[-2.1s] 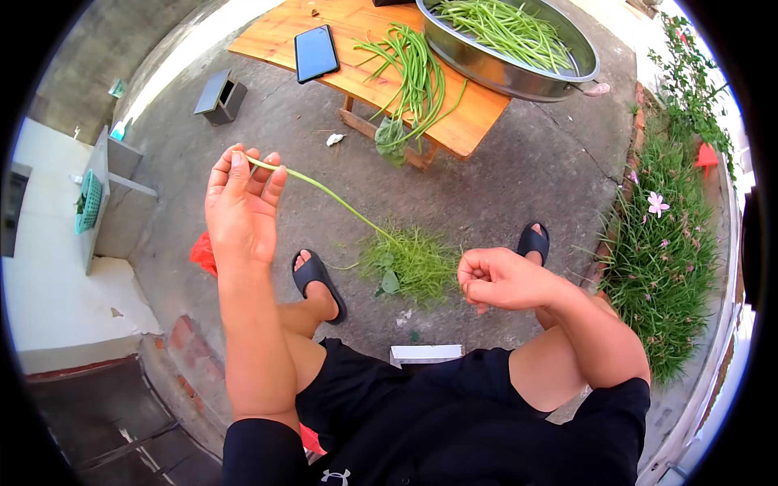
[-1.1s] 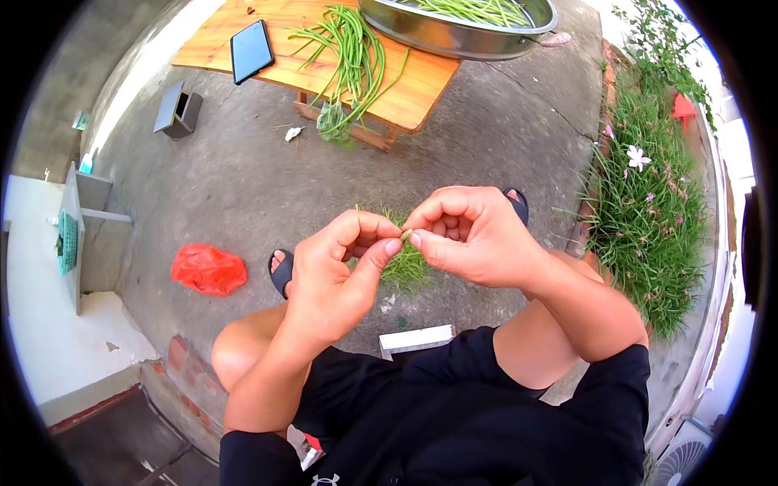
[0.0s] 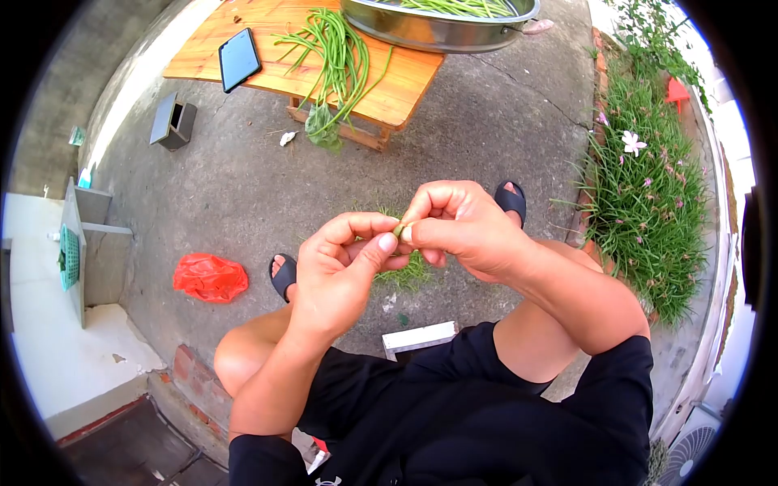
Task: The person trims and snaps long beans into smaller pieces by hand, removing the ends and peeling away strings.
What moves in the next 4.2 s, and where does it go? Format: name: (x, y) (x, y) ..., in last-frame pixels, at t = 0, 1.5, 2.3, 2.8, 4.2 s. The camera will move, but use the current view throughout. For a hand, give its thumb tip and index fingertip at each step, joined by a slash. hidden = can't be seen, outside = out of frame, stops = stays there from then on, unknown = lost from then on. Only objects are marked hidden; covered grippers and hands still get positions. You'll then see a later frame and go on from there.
long green bean: (399, 230) (267, 208) (388, 233) (349, 221) (391, 239)
left hand: (390, 237)/(393, 223) (187, 181)/(192, 174) (377, 243)/(374, 230) (383, 248)/(385, 241) (368, 220)/(381, 218)
right hand: (409, 232)/(411, 236) (447, 320)/(450, 314) (406, 241)/(395, 233) (409, 248)/(407, 246) (406, 248)/(413, 245)

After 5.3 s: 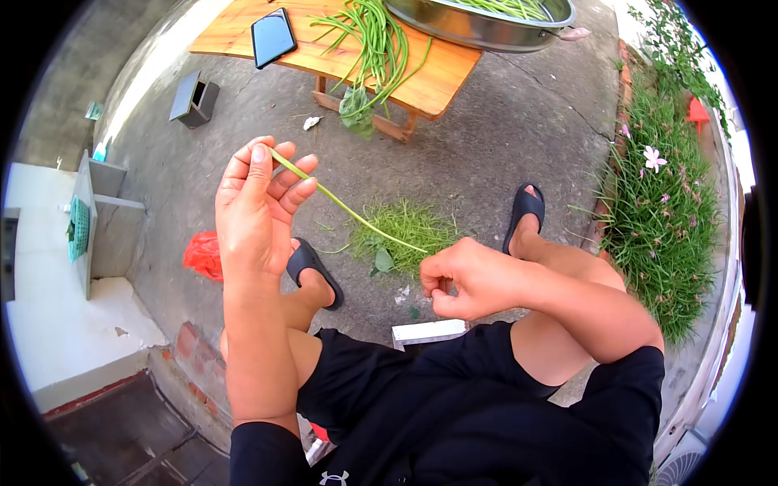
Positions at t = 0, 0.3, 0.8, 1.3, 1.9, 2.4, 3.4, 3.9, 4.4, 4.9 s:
long green bean: (338, 202) (302, 183) (338, 191) (405, 207) (428, 213) (391, 196) (422, 207) (443, 202) (434, 212) (431, 218)
left hand: (259, 149)/(271, 143) (215, 151)/(227, 140) (325, 178)/(333, 158) (396, 214)/(402, 199) (405, 217)/(421, 206) (377, 189)/(382, 176) (341, 198)/(363, 196) (429, 225)/(439, 204) (424, 225)/(426, 215) (425, 230)/(424, 219)
right hand: (442, 300)/(447, 292) (451, 281)/(457, 277) (447, 242)/(435, 241) (438, 226)/(429, 218) (438, 217)/(435, 222) (436, 230)/(437, 231) (465, 183)/(454, 164) (447, 207)/(436, 196) (443, 214)/(431, 204) (450, 210)/(443, 204)

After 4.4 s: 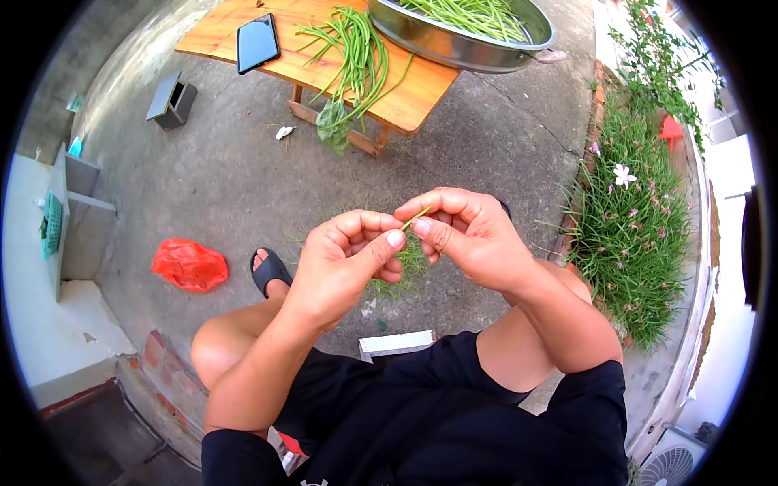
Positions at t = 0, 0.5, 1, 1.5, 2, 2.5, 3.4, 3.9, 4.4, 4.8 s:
long green bean: (407, 225) (403, 231) (405, 231) (395, 239) (404, 243) (406, 233) (383, 246) (346, 217) (273, 210) (267, 212)
left hand: (397, 238)/(399, 228) (397, 242)/(397, 232) (402, 242)/(402, 235) (395, 246)/(392, 238) (394, 250)/(396, 242) (398, 246)/(399, 229) (373, 219)/(379, 202) (324, 189)/(329, 171) (227, 163)/(234, 139) (236, 167)/(243, 144)
right hand: (416, 227)/(404, 218) (422, 224)/(416, 218) (412, 238)/(410, 232) (414, 239)/(415, 232) (412, 251)/(417, 241) (409, 233)/(410, 231) (411, 267)/(418, 260) (422, 300)/(425, 292) (454, 308)/(444, 302) (417, 278)/(437, 275)

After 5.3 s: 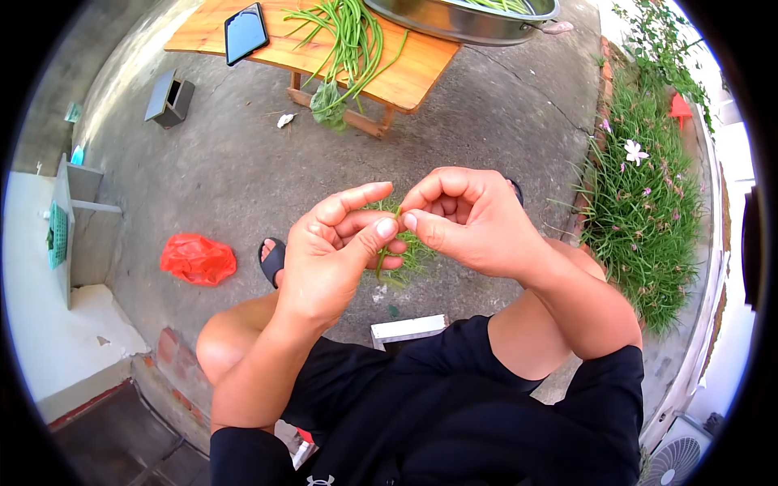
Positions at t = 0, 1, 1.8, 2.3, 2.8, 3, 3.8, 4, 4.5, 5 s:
long green bean: (387, 245) (401, 225) (405, 221) (403, 228) (395, 218) (383, 215) (299, 208) (280, 205) (271, 215) (392, 227)
left hand: (388, 223)/(387, 189) (393, 236)/(397, 214) (401, 232)/(403, 210) (397, 224)/(399, 216) (370, 201)/(380, 198) (347, 189)/(358, 185) (234, 159)/(243, 149) (207, 160)/(214, 151) (253, 161)/(264, 158) (387, 210)/(396, 206)
right hand: (408, 220)/(406, 216) (411, 221)/(407, 221) (407, 223)/(412, 221) (404, 232)/(410, 231) (415, 228)/(416, 222) (414, 242)/(416, 236) (432, 290)/(434, 280) (445, 289)/(444, 279) (425, 240)/(423, 240) (397, 226)/(397, 229)

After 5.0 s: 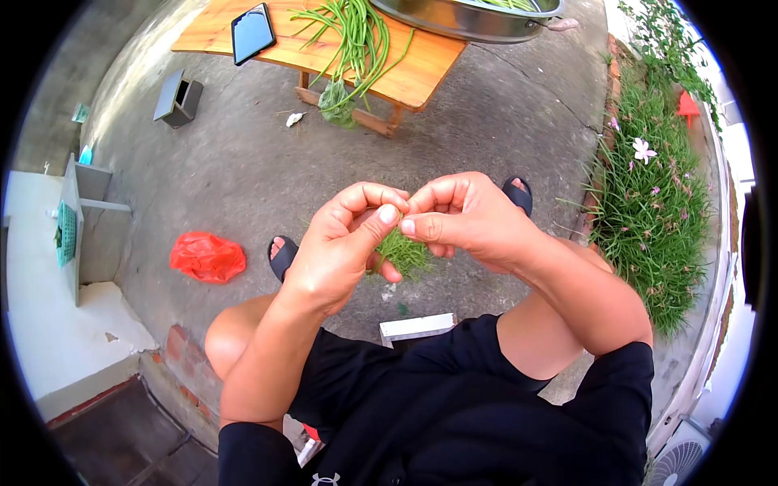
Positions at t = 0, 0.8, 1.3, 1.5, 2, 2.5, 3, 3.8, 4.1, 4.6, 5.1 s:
long green bean: (399, 224) (405, 216) (409, 225) (409, 228) (411, 233) (409, 218) (412, 222) (366, 217) (352, 214) (371, 234) (388, 232)
left hand: (394, 207)/(403, 203) (402, 224)/(399, 216) (402, 236)/(401, 230) (401, 238)/(400, 232) (405, 241)/(399, 235) (398, 224)/(398, 212) (409, 232)/(409, 207) (345, 182)/(352, 174) (322, 173)/(331, 164) (321, 170)/(326, 167) (370, 207)/(385, 197)
right hand: (404, 223)/(404, 227) (416, 211)/(414, 211) (417, 232)/(420, 225) (417, 237)/(417, 229) (419, 240)/(423, 234) (416, 220)/(414, 219) (415, 226)/(421, 226) (428, 268)/(433, 262) (448, 285)/(456, 284) (383, 258)/(382, 263) (396, 243)/(392, 257)

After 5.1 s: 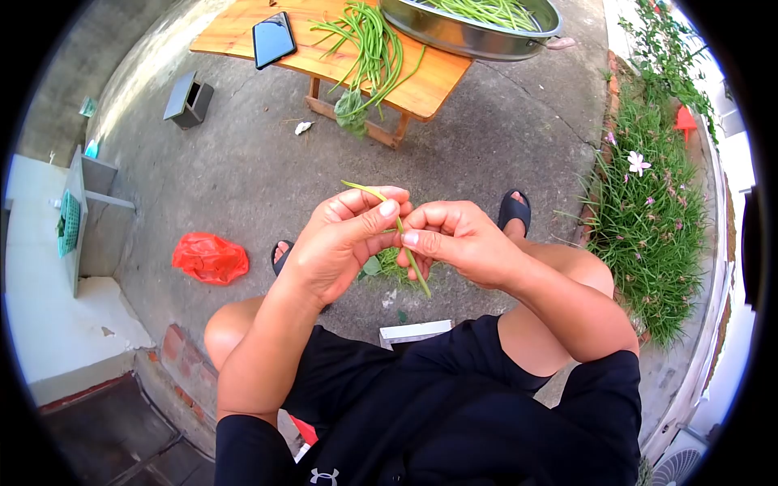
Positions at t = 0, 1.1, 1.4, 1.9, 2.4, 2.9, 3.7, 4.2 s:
long green bean: (400, 226) (475, 29) outside hidden hidden hidden hidden hidden
bunch of long green beans: (377, 51) (377, 51) (377, 51) (377, 51) (373, 43) (369, 30) (388, 54) (385, 51)
left hand: (385, 202)/(398, 195) (307, 157)/(315, 139) (305, 151)/(321, 128) (357, 194)/(373, 168) (381, 197)/(371, 184) (388, 208)/(376, 200) (394, 235)/(382, 221) (399, 241)/(389, 223)
right hand: (408, 235)/(403, 249) (554, 71)/(541, 71) outside (349, 10)/(362, 9) (349, 32)/(376, 21) (367, 27)/(348, 10) (446, 76)/(410, 74) (450, 78)/(417, 50)

